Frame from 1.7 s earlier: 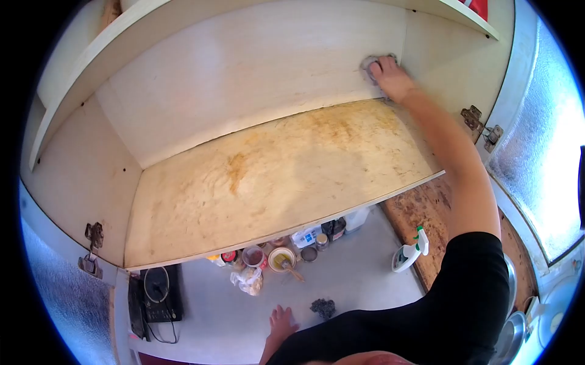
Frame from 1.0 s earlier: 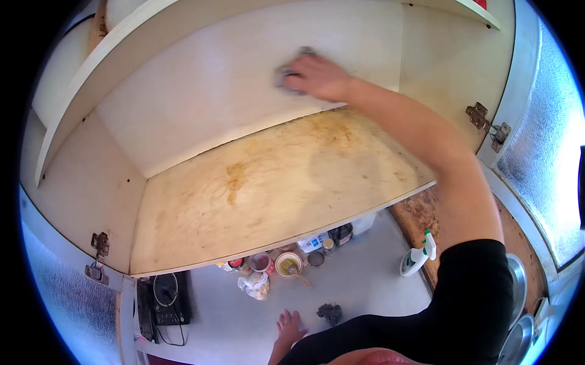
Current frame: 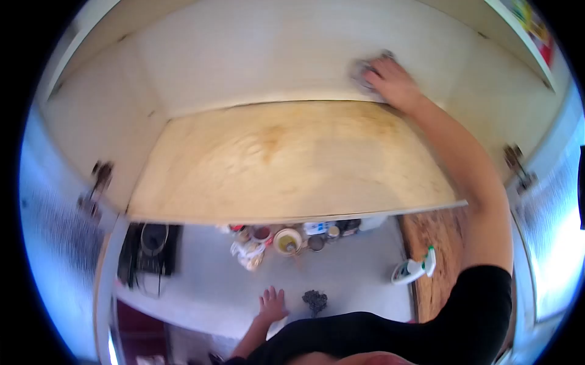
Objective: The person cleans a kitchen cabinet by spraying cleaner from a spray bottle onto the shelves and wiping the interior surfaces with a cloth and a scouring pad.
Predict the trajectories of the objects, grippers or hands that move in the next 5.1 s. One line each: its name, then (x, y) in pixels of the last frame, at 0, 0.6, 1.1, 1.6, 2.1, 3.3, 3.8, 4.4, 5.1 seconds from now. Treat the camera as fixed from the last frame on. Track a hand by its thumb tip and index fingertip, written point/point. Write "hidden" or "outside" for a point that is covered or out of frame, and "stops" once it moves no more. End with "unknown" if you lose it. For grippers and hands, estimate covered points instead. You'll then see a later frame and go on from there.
grey-white cleaning cloth: (367, 73) (179, 104) (361, 91) (432, 134) (212, 166) (368, 147) (327, 143) (203, 320) (241, 328)
dark steel scouring pad: (314, 300) (314, 300) (314, 300) (314, 300) (314, 300) (314, 300) (314, 300) (313, 306) (311, 313)
left hand: (289, 313)/(282, 291) (281, 309)/(278, 291) (282, 313)/(279, 294) (268, 316)/(266, 304) (261, 324)/(256, 313) (263, 334)/(259, 319) (265, 337)/(259, 322) (203, 318)/(230, 301) (224, 316)/(234, 313)
right hand: (379, 83)/(369, 74) (190, 107)/(186, 105) (369, 95)/(358, 89) (408, 110)/(419, 120) (184, 161)/(197, 153) (364, 146)/(359, 133) (309, 133)/(319, 136) (206, 325)/(204, 314) (309, 317)/(303, 309)

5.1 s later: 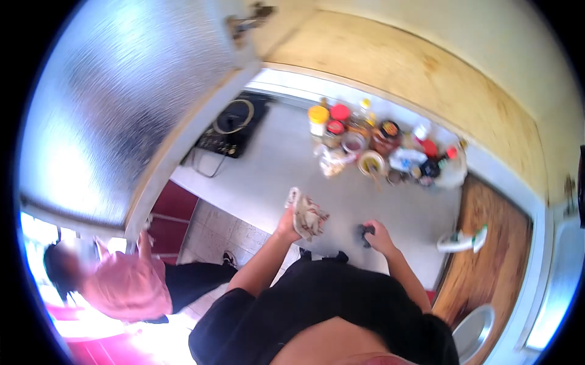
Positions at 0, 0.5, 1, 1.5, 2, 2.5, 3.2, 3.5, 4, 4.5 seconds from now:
grey-white cleaning cloth: (307, 215) (293, 212) (289, 215) (295, 212) (293, 203) (312, 187) (319, 184) (341, 188) (338, 188) (349, 192)
dark steel scouring pad: (367, 235) (508, 115) (495, 111) (488, 112) (519, 123) (481, 85) (521, 114) (367, 35) (396, 36) (470, 68)
left hand: (297, 197)/(310, 198) (286, 199)/(300, 201) (280, 203)/(292, 203) (289, 198)/(301, 197) (285, 189)/(299, 186) (302, 172)/(318, 170) (310, 166)/(326, 167) (335, 172)/(348, 170) (333, 173)/(345, 173) (343, 176)/(357, 178)
right hand: (368, 235)/(366, 226) (512, 125)/(519, 100) (499, 111)/(501, 92) (491, 115)/(501, 92) (512, 125)/(515, 120) (479, 89)/(477, 86) (514, 108)/(515, 107) (387, 42)/(391, 39) (400, 44)/(404, 43) (471, 75)/(473, 77)

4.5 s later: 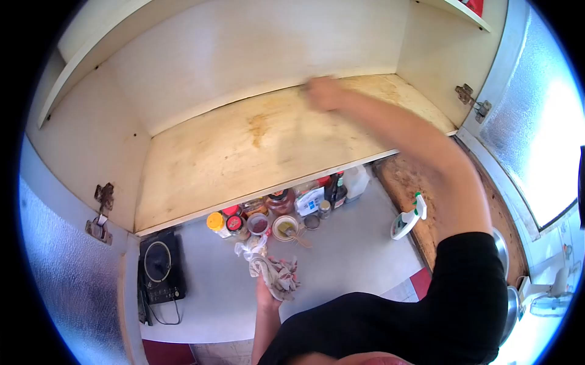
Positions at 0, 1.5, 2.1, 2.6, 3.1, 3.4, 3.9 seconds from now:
grey-white cleaning cloth: (275, 275) (302, 260) (291, 267) (282, 272) (288, 272) (289, 275) (291, 277)
dark steel scouring pad: (307, 89) (343, 82) (354, 79) (335, 87) (322, 100) (388, 89) (383, 90)
left hand: (261, 266)/(273, 260) (291, 250)/(301, 245) unknown
right hand: (308, 98)/(312, 97) (348, 86)/(352, 85) (354, 83)/(356, 82) (337, 93)/(336, 90) (328, 108)/(329, 106) (384, 92)/(382, 90) (382, 93)/(378, 89)

